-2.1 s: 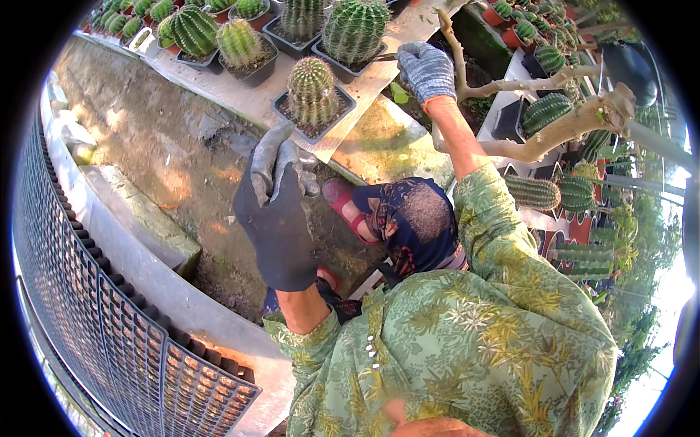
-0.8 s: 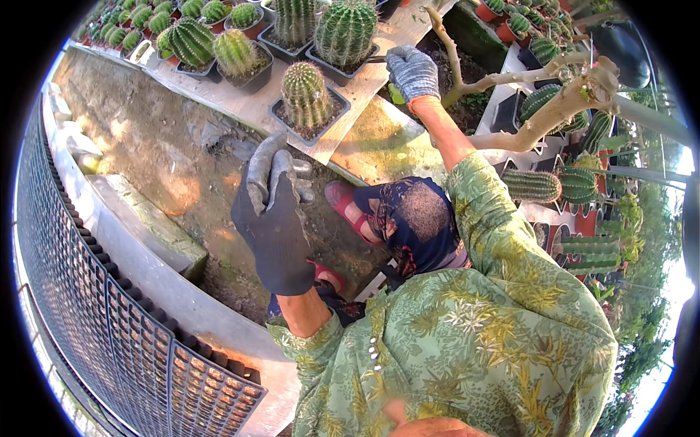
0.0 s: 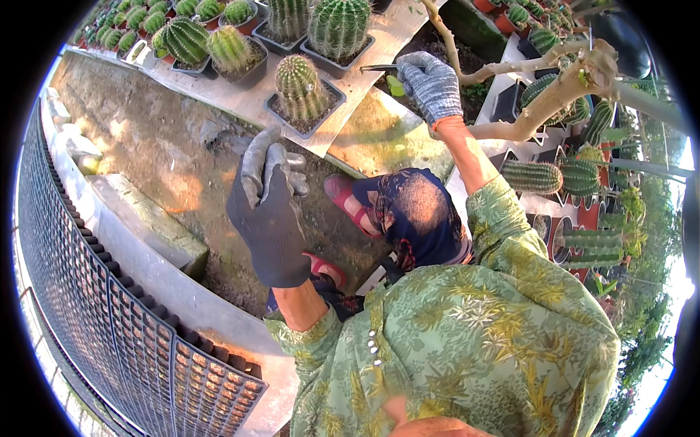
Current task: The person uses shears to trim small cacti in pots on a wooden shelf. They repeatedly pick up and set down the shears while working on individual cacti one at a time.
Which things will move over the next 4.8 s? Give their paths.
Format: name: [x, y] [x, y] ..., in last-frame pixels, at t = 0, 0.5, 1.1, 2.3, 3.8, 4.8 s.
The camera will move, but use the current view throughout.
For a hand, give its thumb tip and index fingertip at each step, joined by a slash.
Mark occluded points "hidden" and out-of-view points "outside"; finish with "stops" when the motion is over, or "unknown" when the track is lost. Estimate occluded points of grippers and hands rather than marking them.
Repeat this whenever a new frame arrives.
metal tweezers: [383, 68] [388, 81] [364, 59] [383, 77] [261, 171] [204, 210]
left hand: [279, 155]/[277, 135] [276, 155]/[272, 136] [274, 154]/[273, 135] [276, 158]/[274, 136] [270, 176]/[282, 161] [211, 211]/[216, 181]
right hand: [401, 66]/[400, 66] [398, 78]/[401, 73] [375, 53]/[378, 51] [398, 74]/[399, 71] [315, 182]/[306, 187] [309, 123]/[329, 107]

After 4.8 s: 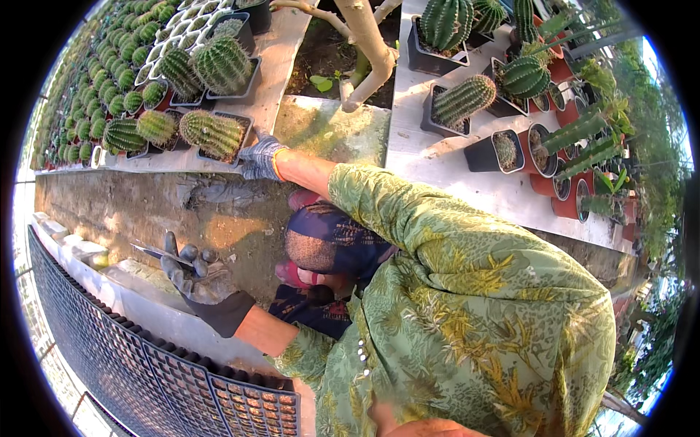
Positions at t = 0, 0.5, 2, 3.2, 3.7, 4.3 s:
metal tweezers: [166, 257] [164, 255] [226, 158] [382, 131] [401, 143] [398, 144]
yellow-spined cactus in square black pot: [220, 137] [220, 135] [256, 133] [431, 158] [443, 161] [442, 161]
left hand: [168, 255]/[170, 233] [167, 261]/[174, 239] [228, 161]/[228, 153] [375, 137]/[385, 140] [402, 139]/[406, 147] [398, 132]/[407, 142]
right hand: [240, 153]/[257, 131] [239, 155]/[237, 149] [286, 142]/[278, 119] [436, 179]/[433, 149] [445, 183]/[445, 158] [503, 165]/[490, 161]

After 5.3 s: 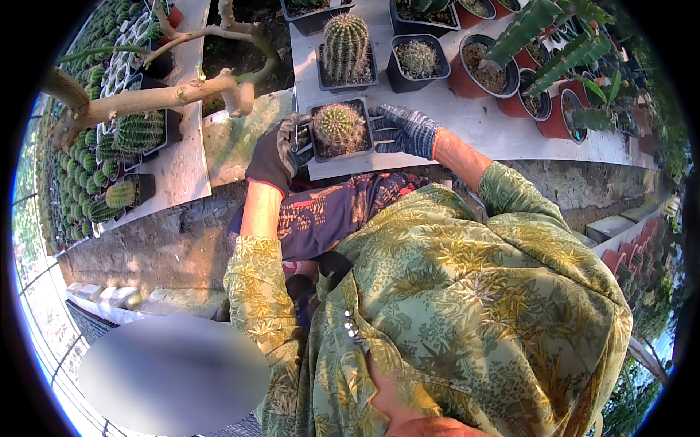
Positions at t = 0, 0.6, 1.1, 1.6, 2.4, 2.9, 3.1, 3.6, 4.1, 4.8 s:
metal tweezers: [295, 126] [341, 110] [408, 98] [393, 118] [356, 126] [398, 115] [408, 112] [409, 112] [410, 112] [254, 127]
yellow-spined cactus in square black pot: [339, 129] [382, 128] [445, 113] stops
left hand: [290, 116]/[306, 118] [334, 115]/[350, 117] [407, 101]/[414, 104] [389, 123]/[399, 124] [359, 134]/[364, 129] [388, 131]/[385, 115] [392, 127]/[393, 119] [405, 121]/[404, 118] [396, 128]/[397, 116] [253, 155]/[247, 140]
right hand: [384, 109]/[372, 115] [416, 105]/[407, 115] [469, 97]/[457, 100] [469, 128]/[462, 132] [388, 168]/[379, 163] [379, 180]/[374, 170] [370, 185]/[366, 174] [368, 187]/[361, 172] [366, 186]/[364, 177] [369, 179]/[364, 174]

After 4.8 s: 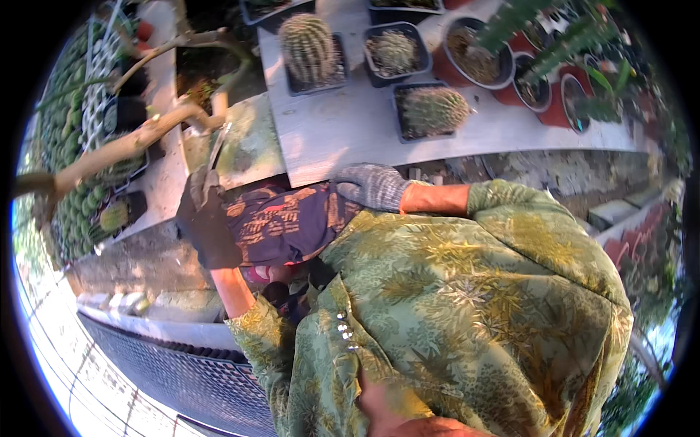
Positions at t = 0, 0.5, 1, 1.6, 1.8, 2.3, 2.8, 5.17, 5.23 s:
metal tweezers: [215, 153] [176, 220] [153, 255] [174, 216] [171, 210] [172, 209] [163, 213] hidden hidden
left hand: [217, 182]/[211, 166] [182, 229]/[168, 222] [161, 268]/[149, 261] [181, 228]/[178, 223] [179, 224]/[176, 219] [180, 225]/[177, 221] [162, 221]/[158, 219] [113, 209]/[109, 203] [113, 209]/[109, 203]
right hand: [340, 188]/[337, 180] [315, 191]/[300, 179] [161, 339]/[154, 339] [195, 368]/[196, 366] [190, 366]/[192, 364] [185, 365]/[187, 364] [186, 363]/[182, 363] [142, 339]/[142, 340] [142, 339]/[142, 340]

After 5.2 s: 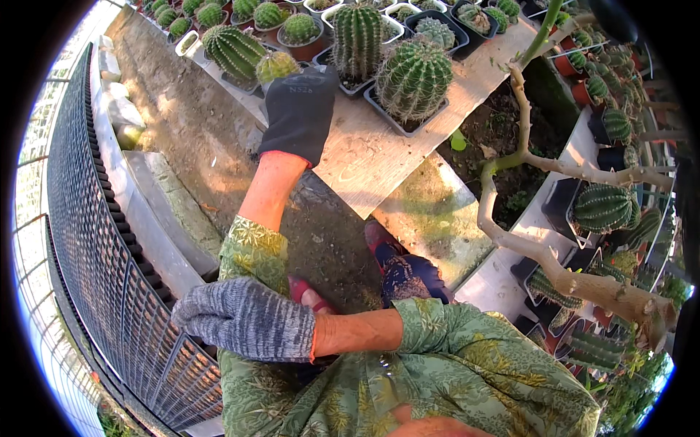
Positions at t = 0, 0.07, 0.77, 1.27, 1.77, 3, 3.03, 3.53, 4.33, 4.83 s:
metal tweezers: hidden hidden hidden hidden hidden [284, 157] [282, 157] [283, 144] [281, 119] [283, 120]
left hand: [321, 83]/[325, 70] [320, 83]/[325, 70] [320, 89]/[320, 75] [325, 88]/[320, 80] [322, 87]/[322, 75] [278, 168]/[277, 147] [274, 173]/[272, 151] [271, 162]/[267, 143] [273, 141]/[266, 122] [271, 143]/[266, 125]
right hand: [197, 327]/[185, 318] [197, 327]/[185, 319] [199, 332]/[185, 321] [198, 328]/[186, 320] [199, 329]/[186, 318] [200, 339]/[186, 329] [200, 344]/[186, 334] [200, 336]/[190, 327] [201, 338]/[190, 327] [204, 341]/[185, 323]

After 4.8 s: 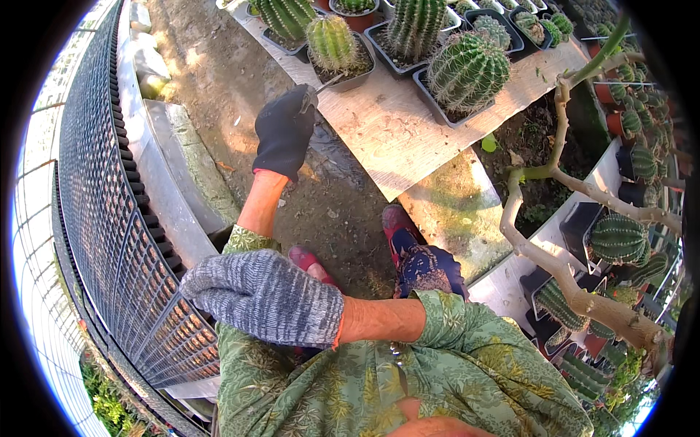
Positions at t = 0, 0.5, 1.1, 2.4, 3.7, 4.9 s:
metal tweezers: [325, 85] [323, 86] [316, 96] [344, 77] [304, 98] [386, 106]
left hand: [309, 107]/[306, 88] [311, 106]/[305, 84] [302, 118]/[293, 98] [332, 95]/[328, 77] [294, 124]/[287, 106] [370, 120]/[369, 107]
right hand: [209, 308]/[190, 285] [207, 311]/[188, 287] [208, 305]/[194, 291] [210, 308]/[196, 296] [205, 312]/[189, 297] [215, 287]/[200, 267]

